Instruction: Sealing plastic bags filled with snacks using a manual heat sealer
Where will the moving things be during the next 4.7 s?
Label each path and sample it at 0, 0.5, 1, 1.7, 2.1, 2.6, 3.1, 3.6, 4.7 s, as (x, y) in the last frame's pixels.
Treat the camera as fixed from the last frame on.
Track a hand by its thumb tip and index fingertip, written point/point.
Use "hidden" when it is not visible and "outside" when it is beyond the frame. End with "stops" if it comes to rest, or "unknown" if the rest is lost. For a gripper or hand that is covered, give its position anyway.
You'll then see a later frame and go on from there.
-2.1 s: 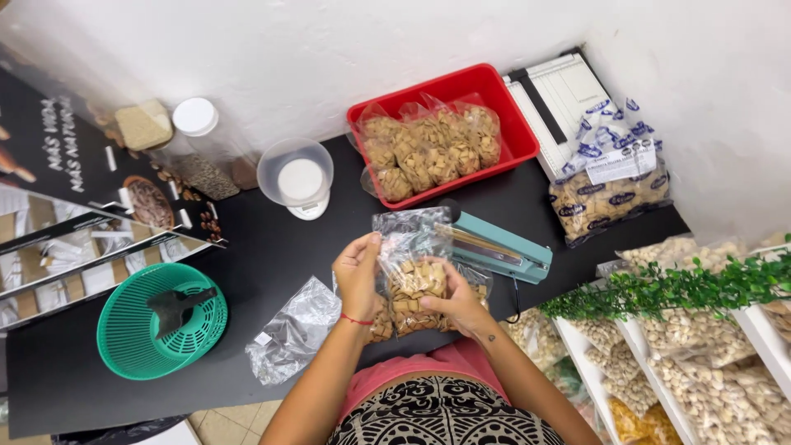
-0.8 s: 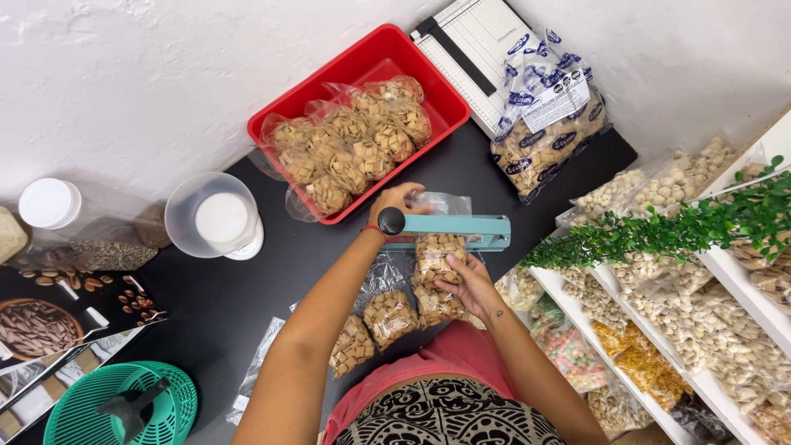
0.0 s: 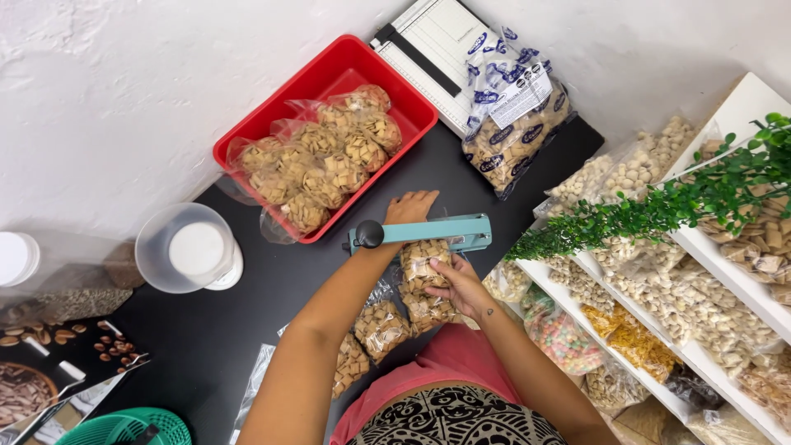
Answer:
left hand: (425, 218)/(437, 192) (380, 189)/(397, 192) (405, 196)/(387, 214) (391, 202)/(376, 217) (384, 200)/(371, 220) (376, 200)/(370, 218) (374, 200)/(368, 217) (379, 203)/(371, 217) (440, 237)/(457, 210)

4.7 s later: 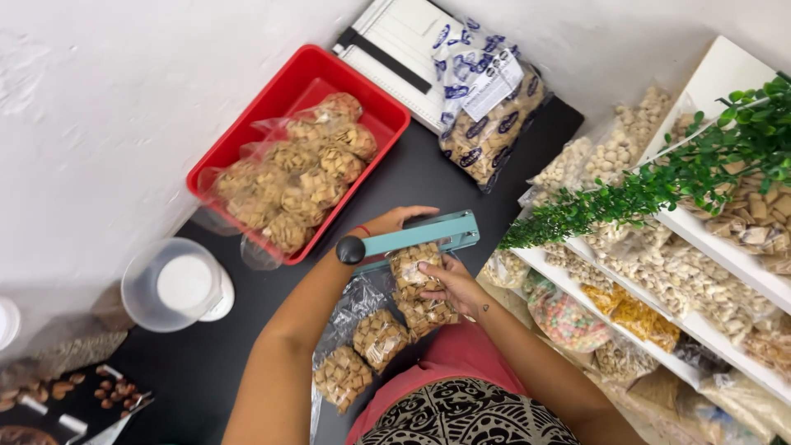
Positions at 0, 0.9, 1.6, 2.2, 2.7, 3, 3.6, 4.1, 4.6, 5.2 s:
clear bag of square snacks: (417, 267) (415, 263) (379, 310) (331, 367) (324, 320) (326, 319) (326, 319) (326, 319) hidden hidden
clear bag of square snacks: (235, 180) (235, 180) (235, 180) (235, 180) (235, 180) (235, 180) (240, 177) (223, 197) (326, 326) (350, 363)
left hand: (425, 241)/(439, 211) (417, 221)/(414, 223) (321, 293)/(324, 285) (267, 387)/(304, 350) (281, 307)/(288, 293) (226, 324)/(224, 302) (208, 187)/(219, 196) (162, 203)/(178, 206) (263, 380)/(283, 376) outside
right hand: (421, 264)/(426, 256) (420, 264)/(424, 256) (397, 328)/(392, 298) (361, 380)/(347, 339) (340, 330)/(344, 313) (357, 345)/(361, 348) (339, 330)/(359, 337) (314, 314)/(301, 309) (335, 348)/(313, 306) (386, 386)/(344, 334)

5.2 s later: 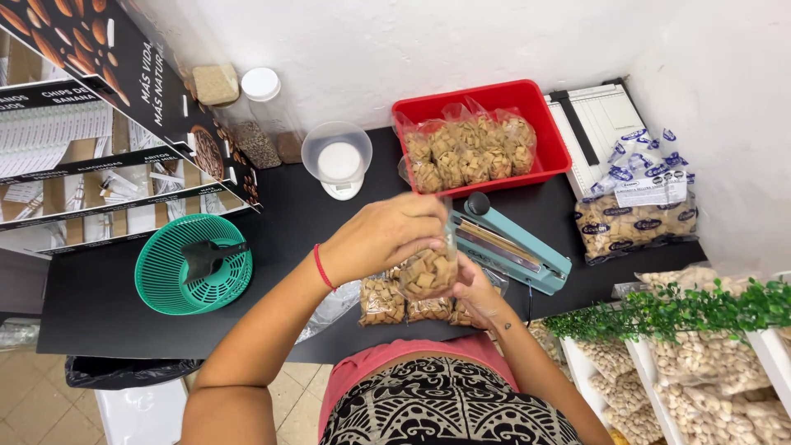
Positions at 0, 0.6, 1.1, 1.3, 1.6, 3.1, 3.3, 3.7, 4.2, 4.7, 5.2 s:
clear bag of square snacks: (426, 267) (409, 277) (424, 251) (405, 269) (411, 257) (458, 244) (450, 240) (456, 232) (454, 234) (449, 249) (436, 266)
left hand: (444, 243)/(440, 240) (421, 267)/(416, 268) (430, 255)/(430, 240) (433, 255)/(425, 251) (397, 255)/(390, 256) (428, 217)/(433, 223) (414, 217)/(418, 222) (419, 219)/(419, 227) (420, 218)/(422, 226) (409, 224)/(412, 228) (395, 230)/(396, 233)
right hand: (453, 287)/(439, 244) (431, 244)/(429, 237) (455, 227)/(456, 197) (439, 270)/(436, 253) (444, 249)/(453, 242) (490, 230)/(486, 227) (499, 223)/(496, 227) (501, 221)/(496, 227) (499, 222)/(494, 229) (507, 227)/(503, 227) (430, 275)/(444, 244)

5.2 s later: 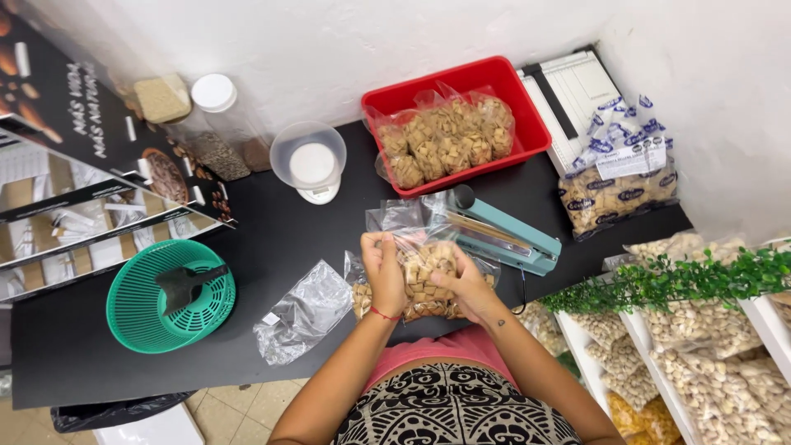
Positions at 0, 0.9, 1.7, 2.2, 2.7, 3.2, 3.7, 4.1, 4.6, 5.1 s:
clear bag of square snacks: (428, 267) (483, 257) (453, 250) (418, 246) (415, 265) (415, 266) (467, 257) (475, 259) (475, 264) (446, 269)
left hand: (382, 238)/(384, 241) (464, 228)/(467, 229) (443, 214)/(444, 213) (422, 235)/(423, 237) (437, 231)/(424, 228) (452, 248)/(455, 239) (435, 237)/(439, 235) (473, 240)/(472, 239) (463, 241)/(469, 231) (422, 230)/(446, 238)
right hand: (424, 280)/(433, 244) (486, 262)/(494, 251) (451, 279)/(457, 248) (407, 286)/(401, 230) (411, 307)/(407, 263) (452, 245)/(451, 243) (517, 217)/(500, 226) (517, 226)/(502, 231) (519, 226)/(505, 234) (452, 256)/(451, 247)

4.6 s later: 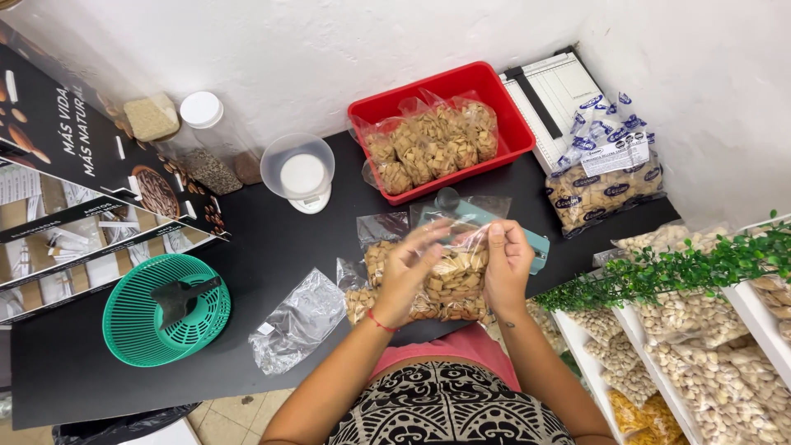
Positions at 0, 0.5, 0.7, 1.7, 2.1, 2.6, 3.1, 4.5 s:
clear bag of square snacks: (459, 262) (434, 269) (429, 268) (473, 253) stops
left hand: (443, 240)/(451, 230) (407, 232)/(432, 239) (404, 233)/(426, 238) (445, 224)/(443, 221) (468, 245)/(487, 235) (485, 236)/(517, 222) (477, 236)/(502, 220) (465, 182)/(445, 201)
right hand: (500, 224)/(488, 232) (439, 256)/(439, 248) (436, 253)/(434, 250) (471, 263)/(476, 256) (473, 260)/(476, 255) (472, 256)/(474, 253) (476, 257)/(478, 257) (478, 257)/(480, 260)

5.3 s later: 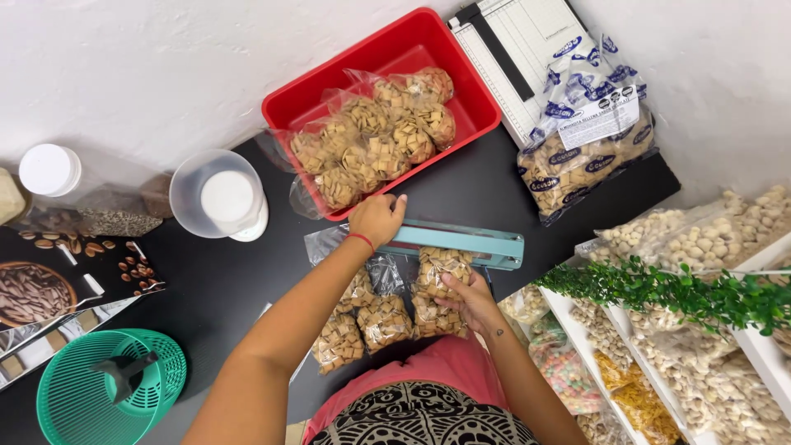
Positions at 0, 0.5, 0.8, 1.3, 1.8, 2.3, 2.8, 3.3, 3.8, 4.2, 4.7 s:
clear bag of square snacks: (444, 269) (443, 270) (442, 270) (443, 268) (443, 270) (440, 272) (442, 269) (443, 268) (415, 293) (371, 344) (369, 358)
left hand: (405, 198)/(398, 213) (404, 199)/(397, 213) (404, 200)/(397, 214) (410, 204)/(399, 215) (422, 243)/(440, 221) (462, 245)/(481, 224) (475, 235)/(478, 228) (447, 228)/(446, 221) (391, 229)/(395, 226) (344, 322)/(345, 290) (347, 327)/(352, 315)
right hand: (445, 274)/(449, 265) (444, 275)/(448, 265) (444, 275)/(448, 268) (446, 273)/(449, 265) (444, 276)/(449, 267) (441, 278)/(446, 267) (441, 275)/(445, 266) (443, 279)/(448, 266) (419, 314)/(422, 290) (384, 361)/(379, 324) (381, 371)/(374, 330)

